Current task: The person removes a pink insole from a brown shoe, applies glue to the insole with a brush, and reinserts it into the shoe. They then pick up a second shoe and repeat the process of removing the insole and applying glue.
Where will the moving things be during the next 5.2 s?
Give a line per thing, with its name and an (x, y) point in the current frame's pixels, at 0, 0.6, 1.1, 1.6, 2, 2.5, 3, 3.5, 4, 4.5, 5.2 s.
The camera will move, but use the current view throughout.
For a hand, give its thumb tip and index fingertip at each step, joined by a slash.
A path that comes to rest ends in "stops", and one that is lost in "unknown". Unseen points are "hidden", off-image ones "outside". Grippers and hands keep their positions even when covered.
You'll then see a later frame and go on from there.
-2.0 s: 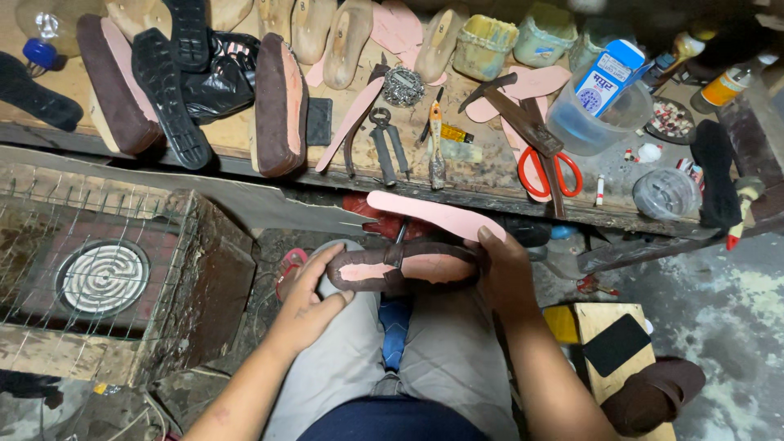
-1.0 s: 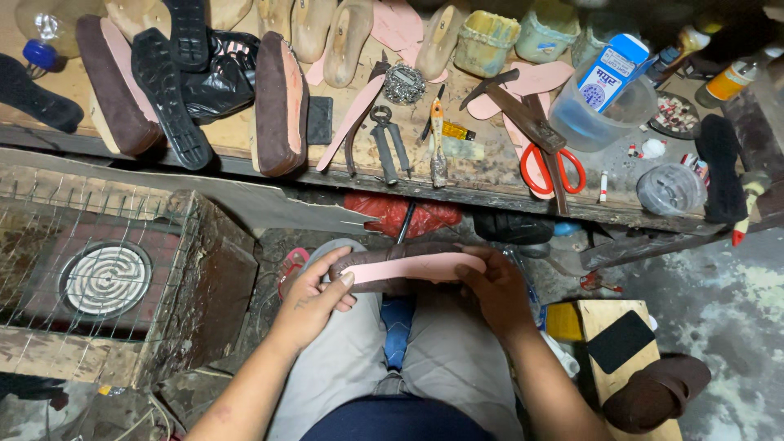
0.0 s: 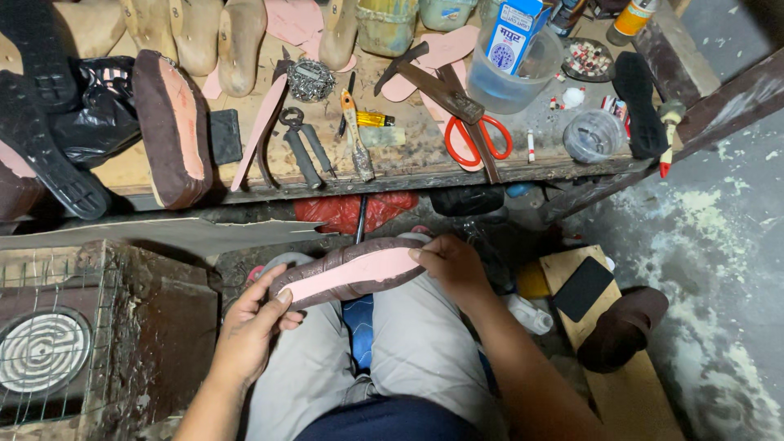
pink insole: (350, 272) (353, 286) (350, 290) (364, 284) (364, 283) (352, 269) (354, 273) (347, 260) (359, 257) stops
wooden-handled hammer: (432, 87) (432, 87) (432, 87) (432, 87) (432, 87) (437, 91) (436, 85) (433, 276) (386, 280) (379, 280) (390, 285)
left hand: (285, 297)/(286, 270) (308, 304)/(300, 268) (334, 300)/(306, 277) (336, 297)/(307, 279) (333, 295)/(305, 276) (308, 284)/(294, 267) (308, 289)/(301, 271) (307, 269)/(303, 260) (316, 265)/(313, 256) (304, 260)/(306, 252) (306, 269)/(309, 263)
right hand: (414, 253)/(424, 262) (388, 284)/(398, 236) (361, 289)/(379, 249) (412, 275)/(407, 247) (419, 273)/(408, 249) (469, 128)/(475, 113) (450, 105)/(457, 78) (431, 299)/(437, 266) (390, 306)/(404, 294) (385, 308)/(392, 290) (387, 311)/(398, 295)

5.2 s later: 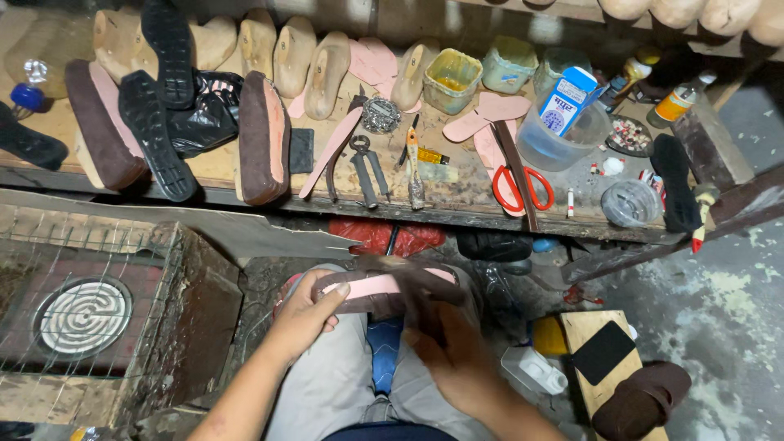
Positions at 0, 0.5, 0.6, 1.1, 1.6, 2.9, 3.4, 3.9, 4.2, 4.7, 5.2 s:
brown suede shoe with strap: (385, 292) (395, 292) (398, 290) (401, 291) (395, 290) (387, 300) (390, 303) (378, 305) (387, 301) (392, 301) (395, 326)
pink insole: (387, 283) (397, 294) (402, 289) (405, 293) (392, 287) (392, 302) (400, 305) (391, 304) (424, 306) (535, 331) (479, 245)
wooden-handled hammer: (424, 312) (460, 339) (460, 338) (429, 336) (442, 320) (482, 200) stops
left hand: (342, 285)/(342, 281) (371, 307)/(362, 281) (383, 306)/(376, 285) (384, 302)/(378, 288) (356, 302)/(359, 276) (349, 332)/(340, 280) (347, 338)/(343, 282) (345, 339)/(342, 287) (345, 336)/(342, 288) (341, 336)/(337, 288) (341, 366)/(334, 318)
right hand: (416, 337)/(427, 324) (449, 361)/(455, 332) (446, 359)/(455, 342) (425, 354)/(444, 336) (430, 341)/(431, 297) (398, 263)/(401, 237) (348, 329)/(343, 306) (376, 335)/(378, 322) (443, 338)/(447, 324) (598, 324)/(602, 316) (503, 293)/(517, 283)

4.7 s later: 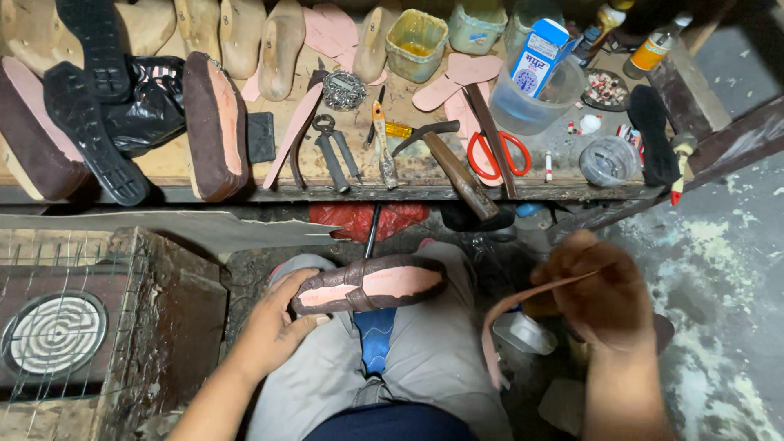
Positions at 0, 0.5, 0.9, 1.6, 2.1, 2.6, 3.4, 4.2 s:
brown suede shoe with strap: (369, 285) (372, 312) (374, 303) stops
pink insole: (517, 299) (457, 217) (354, 247) (324, 282) (305, 279) (311, 277) (302, 275) (326, 285)
orange-handled glue brush: (383, 145) (383, 145) (383, 145) (376, 138) (445, 26) (425, 49) (398, 143) (424, 153)
left hand: (325, 323)/(316, 276) (327, 353)/(315, 307) (342, 250)/(342, 231) (316, 274)/(325, 248) (292, 274)/(301, 259) (299, 266)/(319, 258) (299, 277)/(317, 210) (324, 302)/(341, 230)
right hand: (579, 287)/(583, 278) (484, 264)/(497, 252) (395, 302)/(392, 282) (380, 158)/(394, 154) (433, 33)/(445, 29) (419, 66)/(428, 56) (395, 167)/(396, 147) (403, 159)/(397, 149)

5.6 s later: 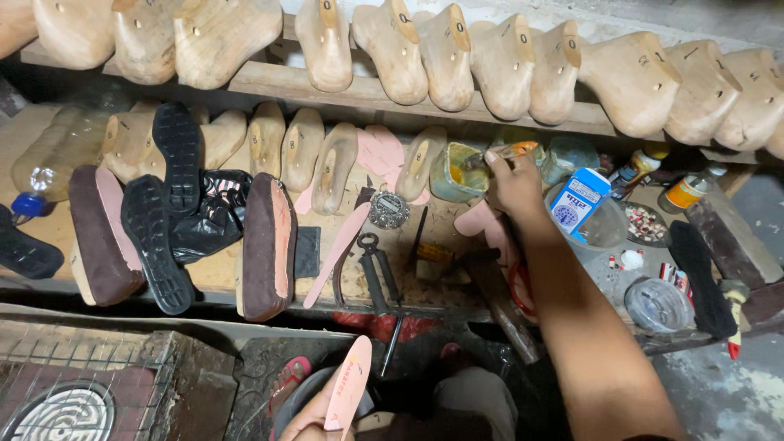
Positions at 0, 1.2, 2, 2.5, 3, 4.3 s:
pink insole: (347, 394) (330, 415) (332, 388) (296, 358) (300, 351) (392, 242)
orange-handled glue brush: (500, 154) (490, 232) (473, 164) (444, 227) (390, 347) (482, 212)
yellowish glue tub: (461, 173) (461, 173) (459, 169) (404, 233) (373, 351) (446, 221)
left hand: (328, 411)/(351, 358) outside/(346, 360) (340, 396)/(346, 362) (329, 350)/(304, 319) (363, 361)/(325, 327) (421, 219)/(415, 225)
right hand: (490, 155)/(492, 153) (467, 240)/(469, 232) (462, 175)/(475, 174) (427, 263)/(422, 256) (406, 356)/(409, 344) (485, 210)/(471, 217)

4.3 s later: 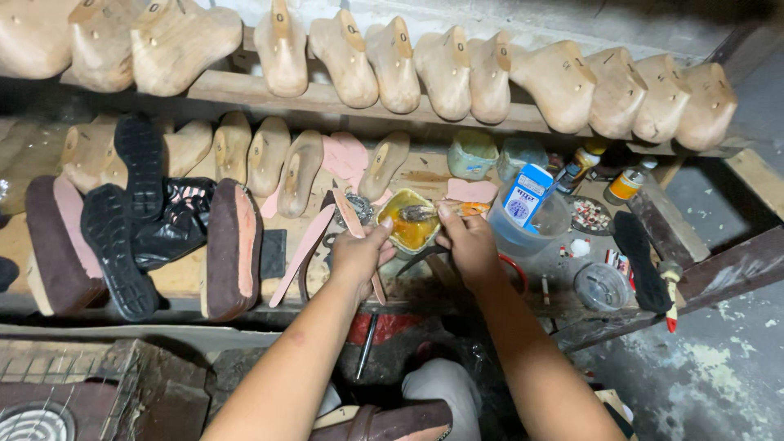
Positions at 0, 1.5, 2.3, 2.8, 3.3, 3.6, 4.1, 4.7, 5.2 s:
pink insole: (360, 245) (326, 356) (322, 329) (296, 314) (311, 318) (284, 312) (329, 363) (341, 414) (339, 417)
orange-handled glue brush: (443, 212) (371, 319) (371, 351) (368, 384) (374, 350) (372, 413) (383, 363) (412, 316) (369, 358)
left hand: (387, 222)/(382, 228) (331, 383)/(340, 333) (311, 372)/(321, 314) (300, 342)/(302, 304) (309, 350)/(312, 309) (286, 338)/(283, 300) (324, 401)/(319, 329) (334, 437)/(328, 336) (331, 440)/(326, 335)
right hand: (446, 210)/(433, 217) (357, 332)/(352, 321) (356, 372)/(348, 354) (354, 403)/(347, 383) (358, 367)/(351, 345) (351, 430)/(346, 415) (360, 365)/(357, 349) (382, 328)/(382, 313) (350, 366)/(345, 348)

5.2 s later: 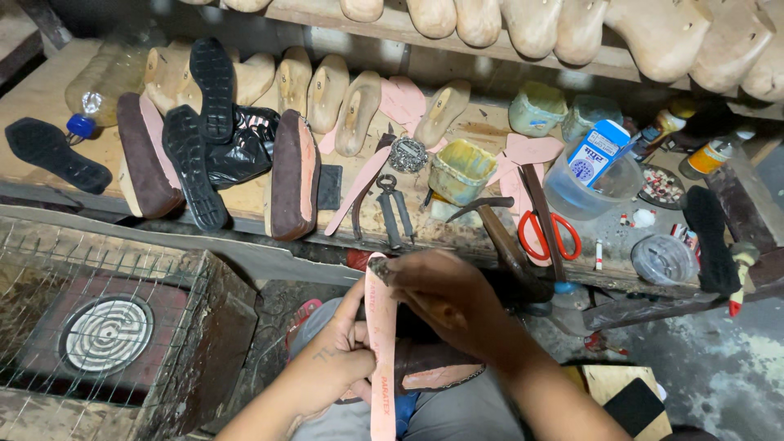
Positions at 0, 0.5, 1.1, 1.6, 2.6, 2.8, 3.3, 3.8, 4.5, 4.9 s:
brown suede shoe with strap: (413, 367) (413, 367) (413, 367) (413, 367) (397, 346) (402, 343) (403, 345) (403, 346) (411, 347) (415, 351)
pink insole: (382, 348) (376, 348) (368, 324) (392, 307) (396, 320) (409, 331) (412, 333) (408, 334) (400, 342) (401, 350)
orange-handled glue brush: (419, 295) (501, 208) (509, 197) stops
left hand: (374, 366)/(374, 273) (368, 368)/(373, 284) (361, 338)/(370, 305) (360, 325)/(376, 295) (323, 302)/(350, 304) (321, 303)/(350, 308) (326, 312)/(350, 312) (350, 335)/(350, 315) (341, 342)/(342, 322) (343, 357)/(343, 329)
right hand: (399, 300)/(397, 282) (482, 209)/(477, 199) (517, 197)/(502, 203) (425, 323)/(416, 311) (447, 341)/(443, 313) (457, 357)/(459, 322) (459, 361)/(462, 325) (456, 360)/(459, 324) (475, 345)/(479, 327) (451, 351)/(459, 311)

